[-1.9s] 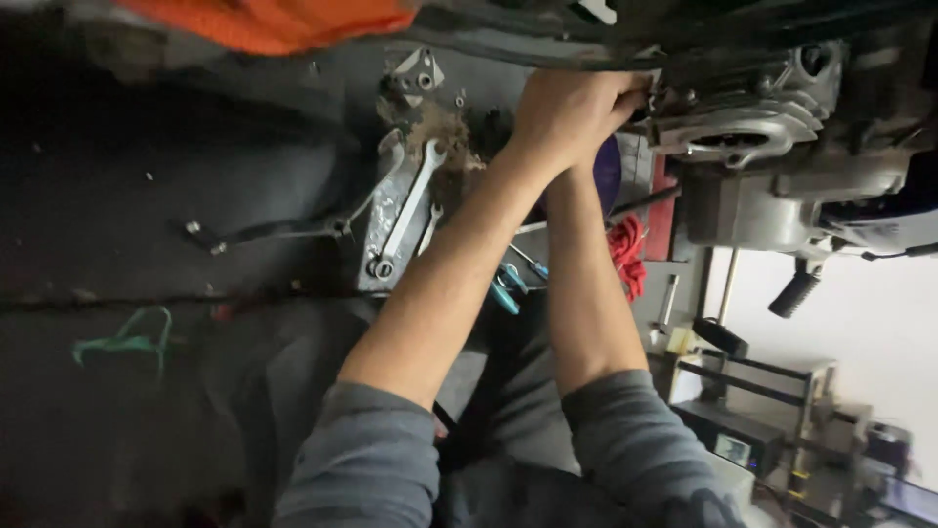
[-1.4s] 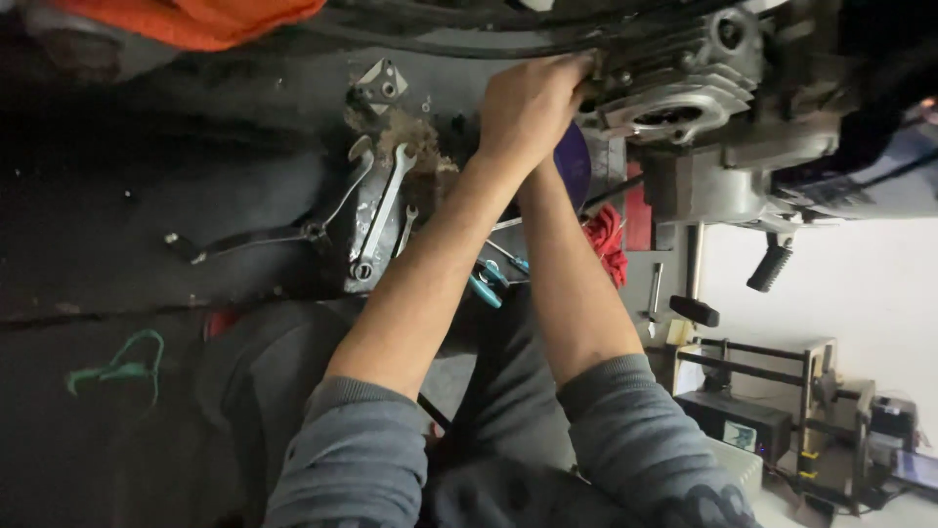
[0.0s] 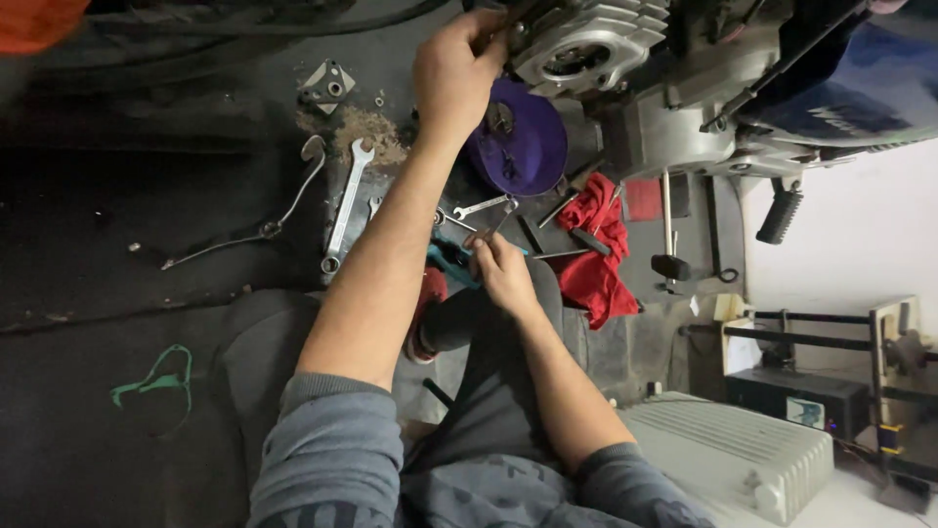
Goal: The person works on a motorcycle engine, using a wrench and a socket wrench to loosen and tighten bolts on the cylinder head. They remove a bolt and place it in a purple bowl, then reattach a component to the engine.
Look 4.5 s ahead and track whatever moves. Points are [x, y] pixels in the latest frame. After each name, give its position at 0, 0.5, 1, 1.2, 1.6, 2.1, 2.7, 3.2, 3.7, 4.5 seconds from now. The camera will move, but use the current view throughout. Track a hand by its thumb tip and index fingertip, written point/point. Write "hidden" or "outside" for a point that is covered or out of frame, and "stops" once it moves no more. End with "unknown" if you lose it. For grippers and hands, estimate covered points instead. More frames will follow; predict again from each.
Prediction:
small silver ring wrench: [497, 226] [510, 225] [528, 209] [524, 209] [524, 208] [523, 209] [522, 211] [509, 219] [508, 217] [491, 208]
left hand: [506, 34]/[505, 18] [507, 36]/[506, 18] [507, 40]/[505, 21] [506, 37]/[506, 21] [509, 38]/[510, 19] [511, 38]/[509, 22] [516, 40]/[516, 23] [518, 40]/[518, 24] [520, 39]/[522, 27] [432, 208]/[414, 177]
right hand: [478, 240]/[470, 246] [493, 236]/[488, 243] [523, 226]/[523, 215] [519, 227]/[519, 218] [519, 224]/[516, 215] [519, 225]/[517, 216] [518, 223]/[520, 220] [510, 228]/[516, 221] [510, 226]/[515, 219] [497, 218]/[500, 213]

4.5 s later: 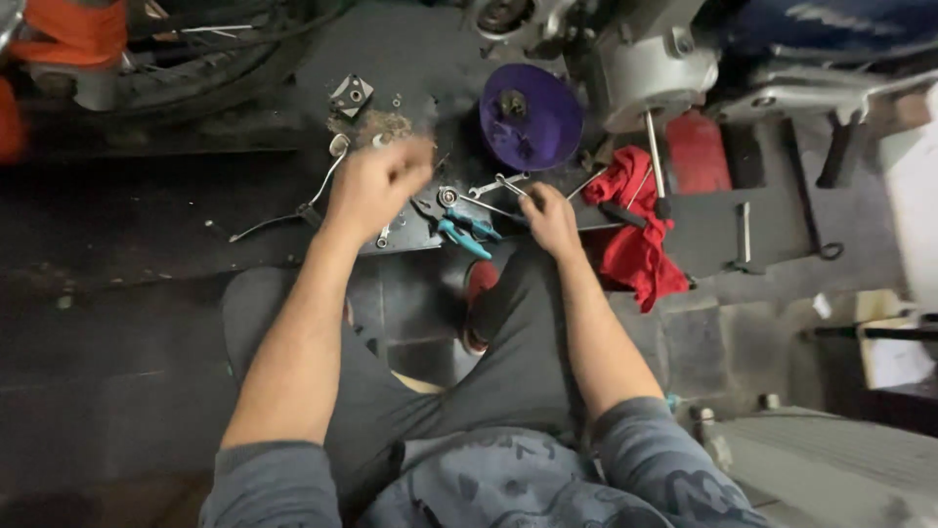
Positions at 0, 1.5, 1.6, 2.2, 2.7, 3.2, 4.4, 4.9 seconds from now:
small silver ring wrench: [517, 191] [538, 190] [538, 189] [537, 188] [536, 190] [519, 185] [510, 188] hidden
left hand: [426, 178]/[412, 153] [513, 27]/[512, 9] [515, 27]/[513, 8] [507, 27]/[504, 7] stops
right hand: [523, 199]/[528, 195] [530, 195]/[529, 202] [530, 196]/[529, 203] [528, 193]/[527, 203] [527, 194]/[526, 203] [512, 189]/[509, 197] [502, 191]/[501, 203] [497, 195]/[495, 201]

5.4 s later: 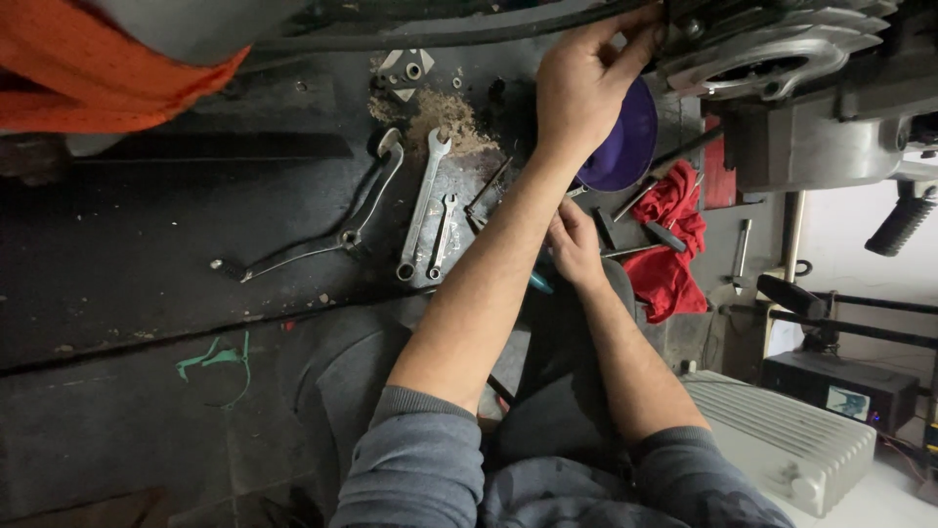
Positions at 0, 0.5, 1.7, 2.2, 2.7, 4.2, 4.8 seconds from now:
small silver ring wrench: hidden hidden [626, 67] hidden hidden [596, 174] [595, 175]
left hand: [654, 34]/[652, 6] [652, 35]/[653, 6] [638, 31]/[635, 11] [634, 39]/[641, 0] [639, 40]/[637, 6] [649, 14]/[640, 41] [653, 17]/[651, 30]
right hand: [547, 211]/[537, 206] [546, 211]/[537, 202] [609, 84]/[605, 62] [599, 55]/[631, 31] [604, 53]/[611, 40] [604, 183]/[586, 198] [601, 185]/[584, 198]

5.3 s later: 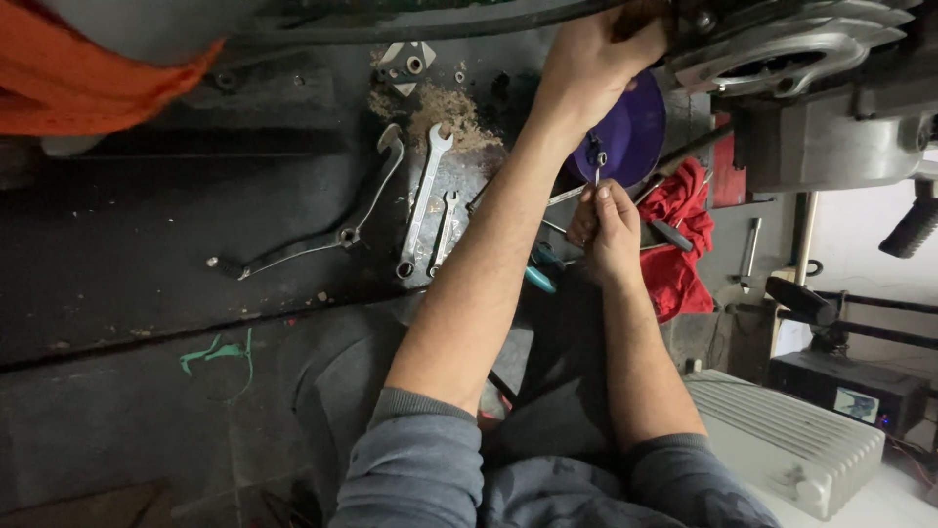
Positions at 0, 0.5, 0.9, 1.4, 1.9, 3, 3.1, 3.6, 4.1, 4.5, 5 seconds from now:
small silver ring wrench: [596, 177] [591, 179] [611, 145] [650, 40] hidden hidden hidden [598, 209] [594, 199] [590, 187] hidden
left hand: [659, 27]/[654, 36] [662, 28]/[673, 7] [658, 21]/[657, 2] [643, 26]/[645, 15] [654, 27]/[652, 6] [649, 24]/outside [651, 22]/outside [657, 26]/[654, 2] [659, 22]/[654, 0] [657, 21]/outside [638, 28]/[641, 0]
right hand: [603, 187]/[587, 199] [599, 188]/[583, 201] [612, 165]/[593, 171] [650, 68]/[625, 82] [618, 56]/[609, 41] [541, 103]/[549, 71] [548, 146]/[540, 134] [570, 206]/[556, 220] [567, 205]/[553, 213] [569, 195]/[555, 204] [589, 51]/[592, 22]

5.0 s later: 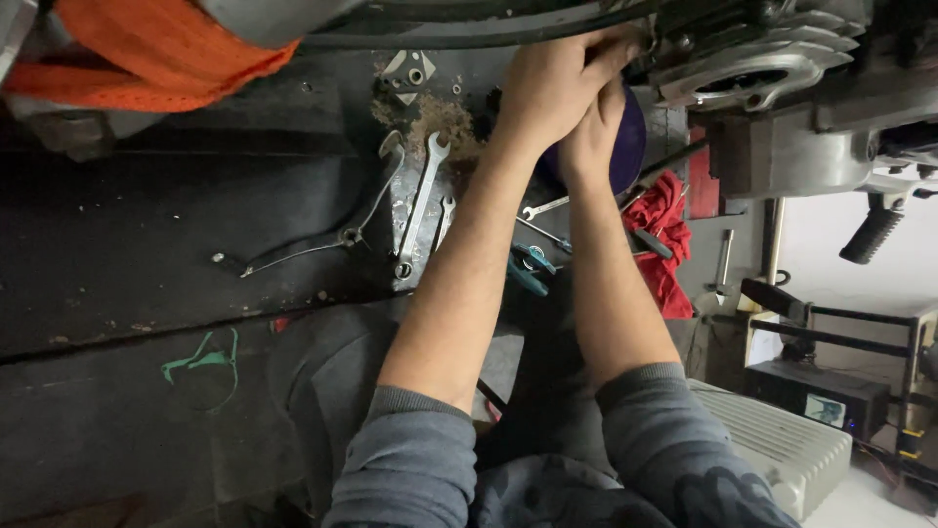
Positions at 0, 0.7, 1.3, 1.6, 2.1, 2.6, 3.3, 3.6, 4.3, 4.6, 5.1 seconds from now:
small silver ring wrench: hidden hidden [643, 73] [607, 122] [562, 192] [556, 199] [555, 198] [553, 201] [648, 82] [645, 66] [637, 72]
left hand: [633, 51]/[635, 26] [639, 41]/[637, 15] [641, 42]/[638, 27] [633, 40]/[628, 24] [641, 44]/[638, 40] [643, 44]/[646, 24] [645, 48]/[647, 26] [647, 49]/[649, 26] [634, 48]/[632, 53] [642, 56]/[641, 52] [640, 57]/[639, 46]
right hand: [584, 70]/[586, 44] [579, 68]/[585, 51] [651, 94]/[615, 139] [614, 144]/[595, 186] [570, 205]/[562, 237] [562, 208]/[554, 240] [562, 209]/[555, 240] [561, 209]/[554, 241] [646, 110]/[620, 154] [644, 95]/[617, 137] [629, 91]/[593, 117]

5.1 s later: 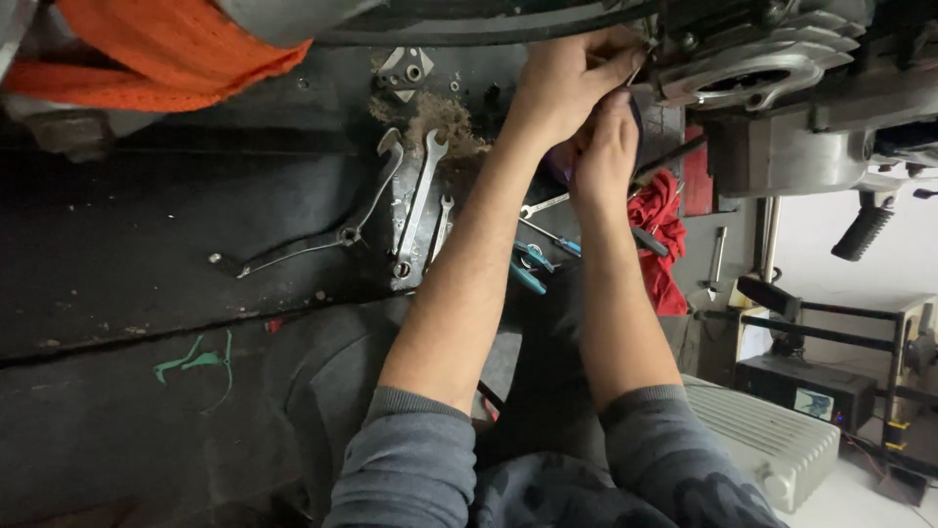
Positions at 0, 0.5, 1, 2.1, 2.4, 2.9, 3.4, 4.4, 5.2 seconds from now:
small silver ring wrench: [635, 73] hidden hidden [604, 240] [602, 242] [594, 233] [589, 219] [624, 70] [615, 71]
left hand: [639, 59]/[637, 48] [628, 59]/[620, 38] [629, 58]/[628, 20] [632, 48]/[625, 37] [632, 49]/[627, 36] [633, 51]/[627, 34] [635, 47]/[631, 28] [633, 49]/[631, 22] [616, 41]/[620, 27]
right hand: [627, 93]/[591, 119] [562, 72]/[576, 47] [582, 58]/[563, 43] [578, 218]/[561, 237] [577, 219]/[560, 239] [570, 220]/[559, 241] [563, 219]/[555, 235] [608, 81]/[585, 84] [604, 96]/[587, 93]

